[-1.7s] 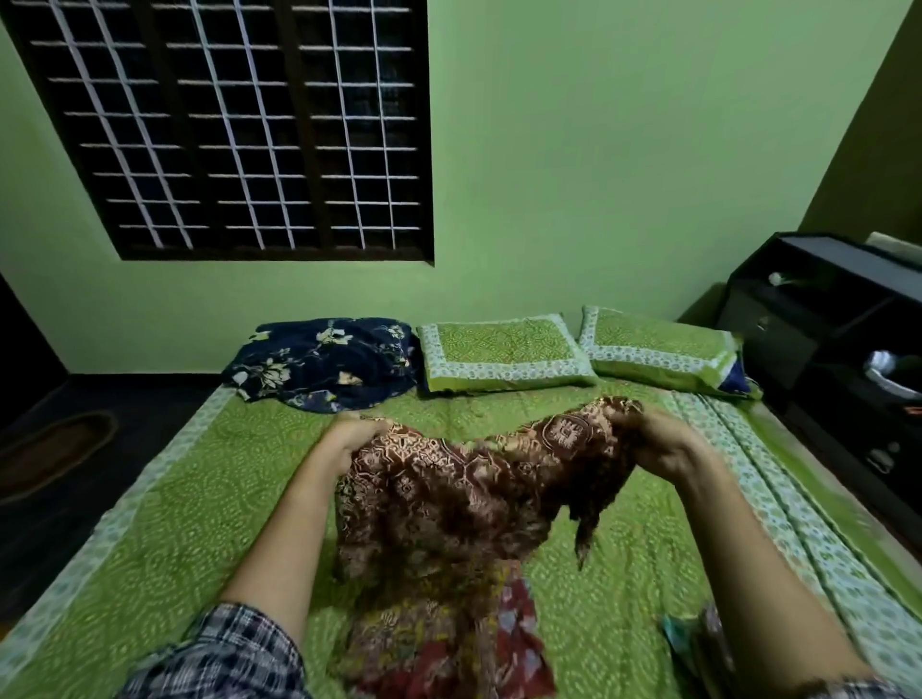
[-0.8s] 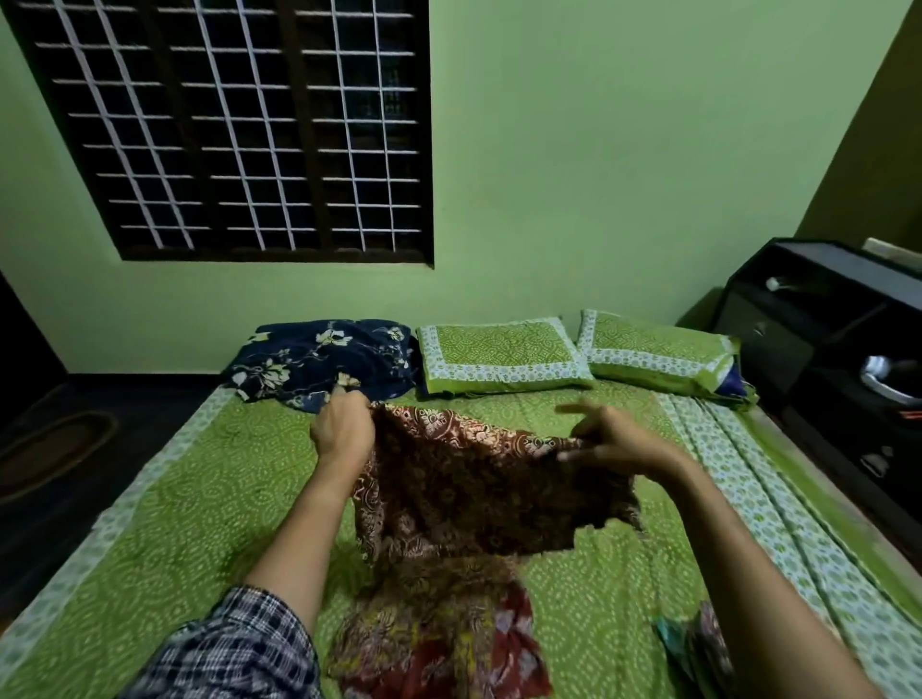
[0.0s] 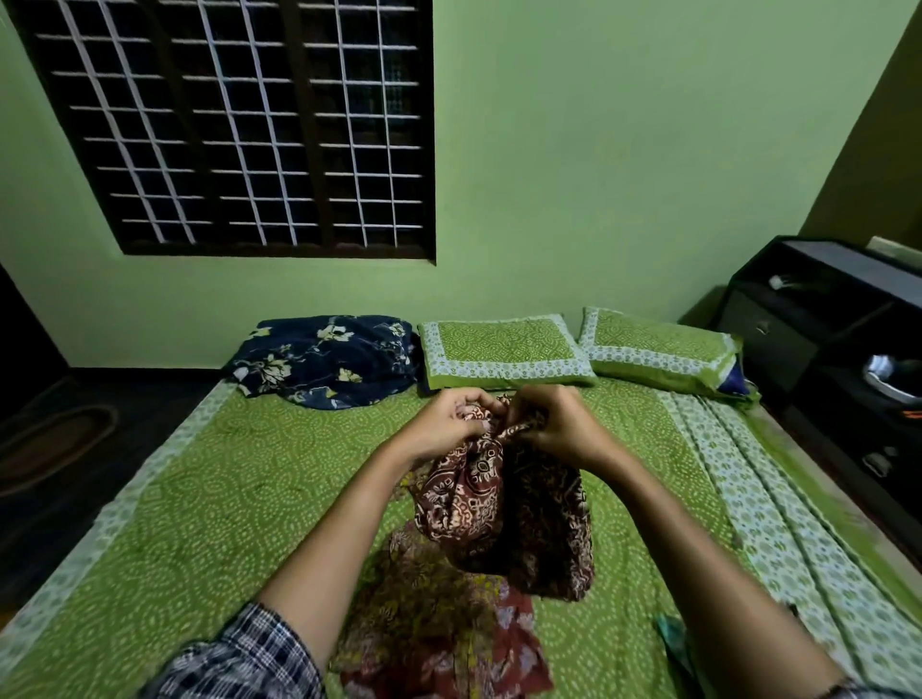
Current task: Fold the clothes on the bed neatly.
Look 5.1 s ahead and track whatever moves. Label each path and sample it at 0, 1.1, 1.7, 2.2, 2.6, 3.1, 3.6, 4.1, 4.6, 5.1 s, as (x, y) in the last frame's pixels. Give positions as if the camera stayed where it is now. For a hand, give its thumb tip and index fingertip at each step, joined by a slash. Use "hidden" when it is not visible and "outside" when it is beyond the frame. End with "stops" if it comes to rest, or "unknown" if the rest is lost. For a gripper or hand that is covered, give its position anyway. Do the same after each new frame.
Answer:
maroon and cream patterned garment: (501, 504) (504, 510) (490, 508) (485, 511) (486, 502) (528, 486) (525, 497) (577, 543) outside outside
left hand: (490, 428)/(506, 412) (475, 462)/(518, 417) (479, 457)/(517, 418) (467, 460)/(511, 422) (475, 449)/(512, 419) (481, 452)/(447, 447) (472, 430)/(461, 411) (533, 473)/(518, 459) (615, 607)/(603, 594) (587, 629)/(571, 613)
right hand: (510, 436)/(506, 424) (551, 424)/(559, 406) (553, 396)/(551, 390) (528, 443)/(521, 432) (524, 427)/(522, 411) (599, 415)/(598, 383) (617, 452)/(613, 432) (682, 518)/(681, 497) (781, 688)/(765, 672) outside/(691, 678)

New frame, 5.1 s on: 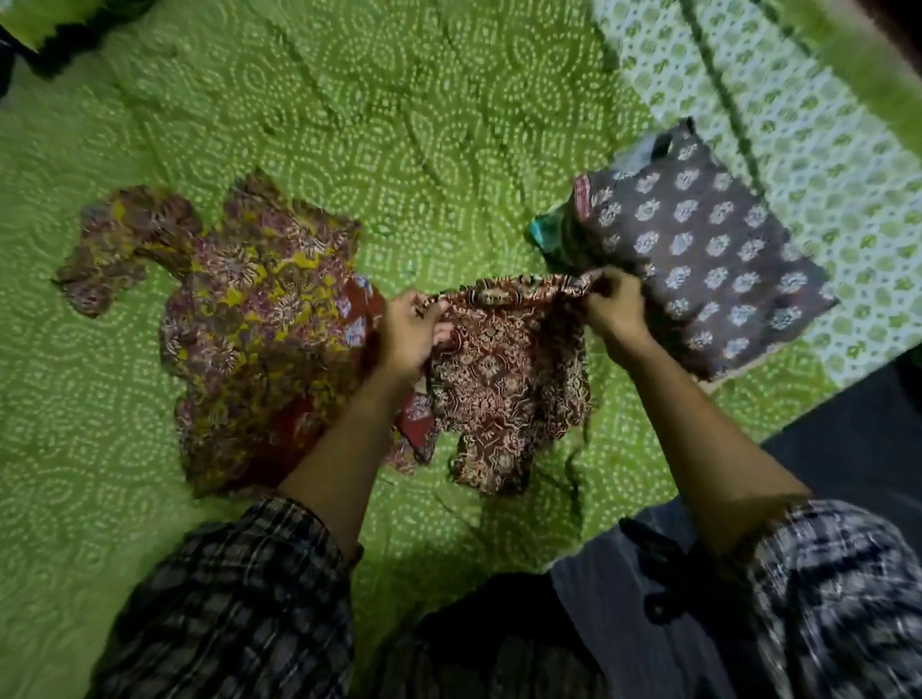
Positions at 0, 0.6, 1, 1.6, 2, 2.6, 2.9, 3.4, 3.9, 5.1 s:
maroon and cream patterned garment: (507, 372) (513, 412) (509, 417) (516, 399) (661, 322) (659, 268) (695, 260) stops
yellow and pink floral garment: (259, 324) (259, 324) (259, 324) (259, 324) (259, 324) (259, 324) (259, 324) (259, 324) (235, 330) outside
left hand: (440, 311)/(420, 297) (433, 453)/(436, 443) (479, 447)/(480, 468) (495, 395)/(495, 398) (656, 273)/(657, 272) (639, 245)/(602, 240) (507, 223)/(534, 226) (292, 384)/(300, 384) (273, 421)/(277, 410) unknown
right hand: (583, 308)/(574, 290) (585, 459)/(560, 436) (522, 385)/(524, 365) (534, 349)/(543, 343) (768, 231)/(761, 234) (728, 223)/(742, 164) (527, 217)/(532, 190) (346, 351)/(343, 350) (317, 379)/(311, 388) unknown

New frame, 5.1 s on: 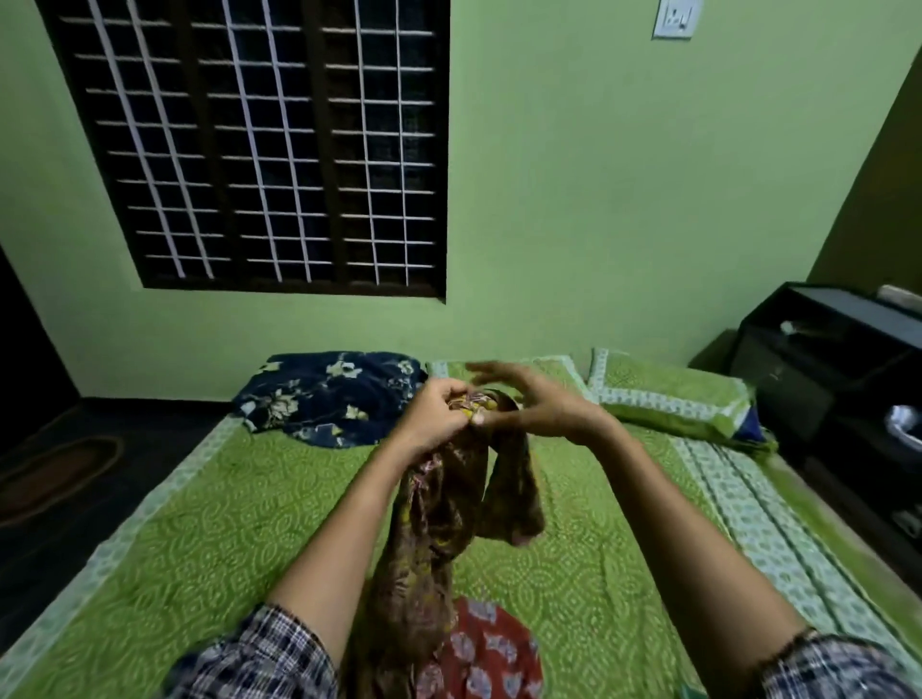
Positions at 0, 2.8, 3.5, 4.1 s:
yellow and pink floral garment: (439, 526) (468, 574) (463, 585) (471, 493)
left hand: (473, 414)/(484, 394) (345, 413)/(393, 455) (471, 473)/(408, 455) (376, 410)/(394, 416)
right hand: (474, 422)/(468, 372) (587, 415)/(546, 450) (577, 434)/(531, 462) (565, 396)/(556, 384)

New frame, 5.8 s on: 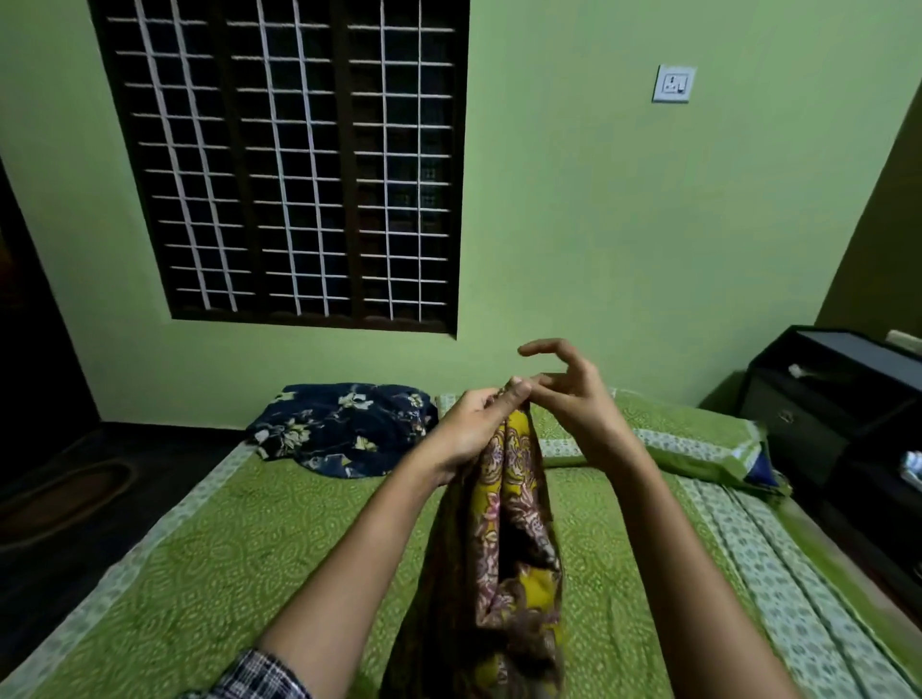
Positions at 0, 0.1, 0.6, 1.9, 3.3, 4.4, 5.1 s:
yellow and pink floral garment: (487, 562) (488, 566) (475, 564) (556, 570) (98, 659) (202, 607) outside
left hand: (530, 379)/(543, 396) (541, 378)/(547, 400) (546, 402)/(514, 402) (495, 494)/(499, 466) (19, 470)/(28, 453) (96, 676)/(116, 661) outside

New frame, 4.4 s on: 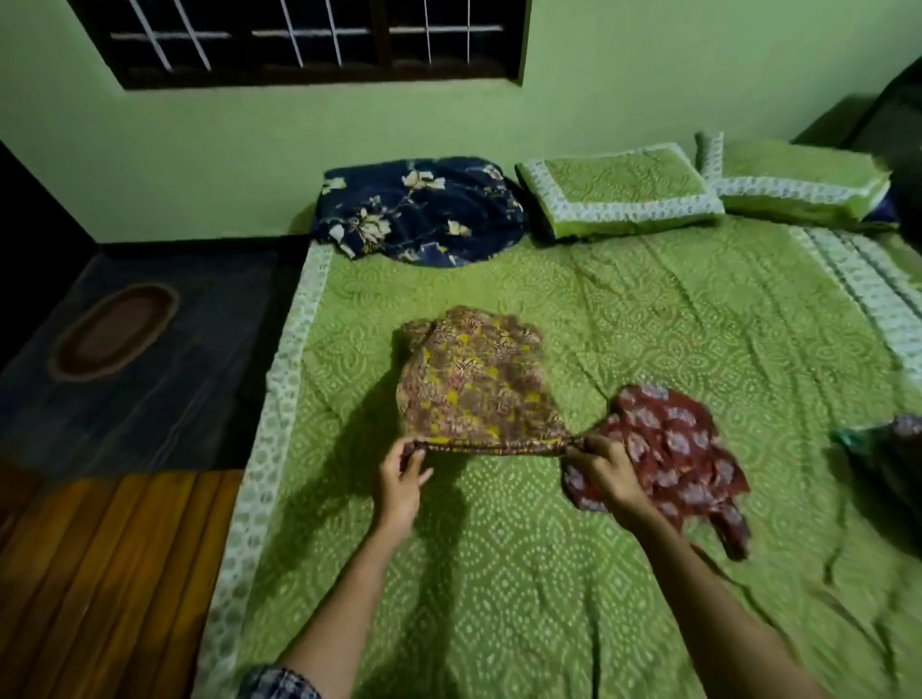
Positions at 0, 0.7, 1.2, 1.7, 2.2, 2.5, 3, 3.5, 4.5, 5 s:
yellow and pink floral garment: (478, 386) (488, 549) (486, 541) (487, 520) (484, 499) (489, 491) (494, 512) (496, 543) (494, 563) (497, 533)
left hand: (417, 452)/(418, 439) outside (430, 609)/(442, 618) (413, 501)/(409, 499) (419, 452)/(405, 460) (456, 435)/(455, 424) (470, 479)/(473, 479) (445, 589)/(440, 583) outside (454, 618)/(460, 626)
right hand: (567, 451)/(571, 459) outside (519, 598)/(504, 606) (457, 468)/(444, 475) (454, 455)/(443, 456) (489, 445)/(476, 453) (516, 469)/(509, 469) (551, 595)/(552, 590) outside (572, 626)/(558, 632)

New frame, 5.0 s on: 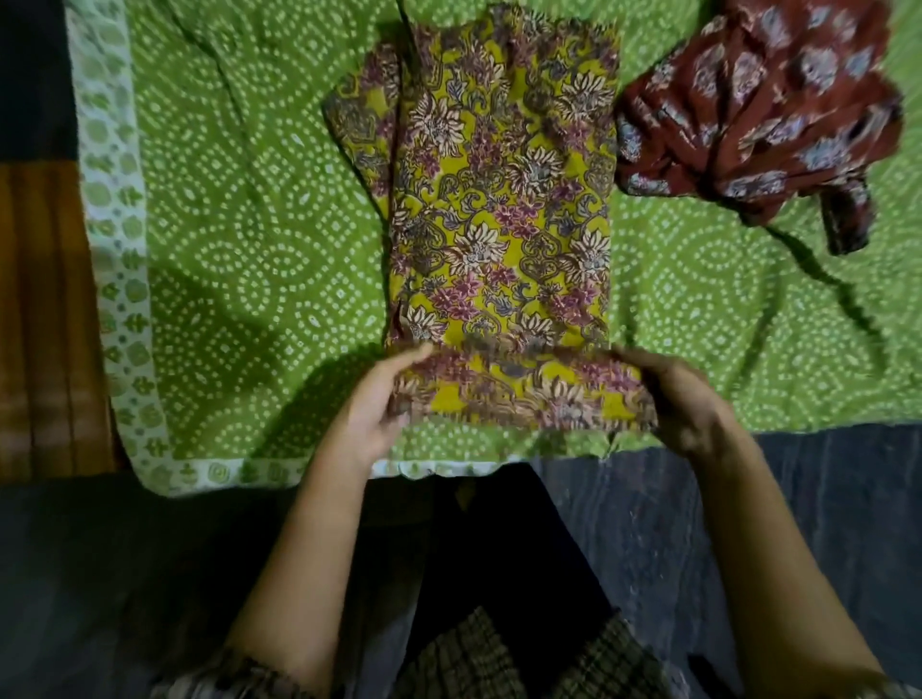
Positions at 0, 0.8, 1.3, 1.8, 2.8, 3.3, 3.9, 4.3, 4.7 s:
yellow and pink floral garment: (501, 231) (501, 196) (505, 335) (496, 285) (524, 319) (504, 287) (502, 290) (632, 358) outside
left hand: (435, 348)/(445, 358) (445, 301)/(402, 317) (457, 467)/(452, 466) (387, 332)/(441, 352) (376, 313)/(407, 311) (473, 327)/(474, 338) (507, 283)/(491, 276) (645, 376)/(640, 342) outside/(900, 137)
right hand: (610, 350)/(589, 357) (566, 310)/(567, 310) (594, 459)/(599, 434) (610, 316)/(597, 333) (695, 261)/(690, 277) (540, 293)/(534, 264) (520, 238)/(539, 242) (799, 328)/(665, 322) outside

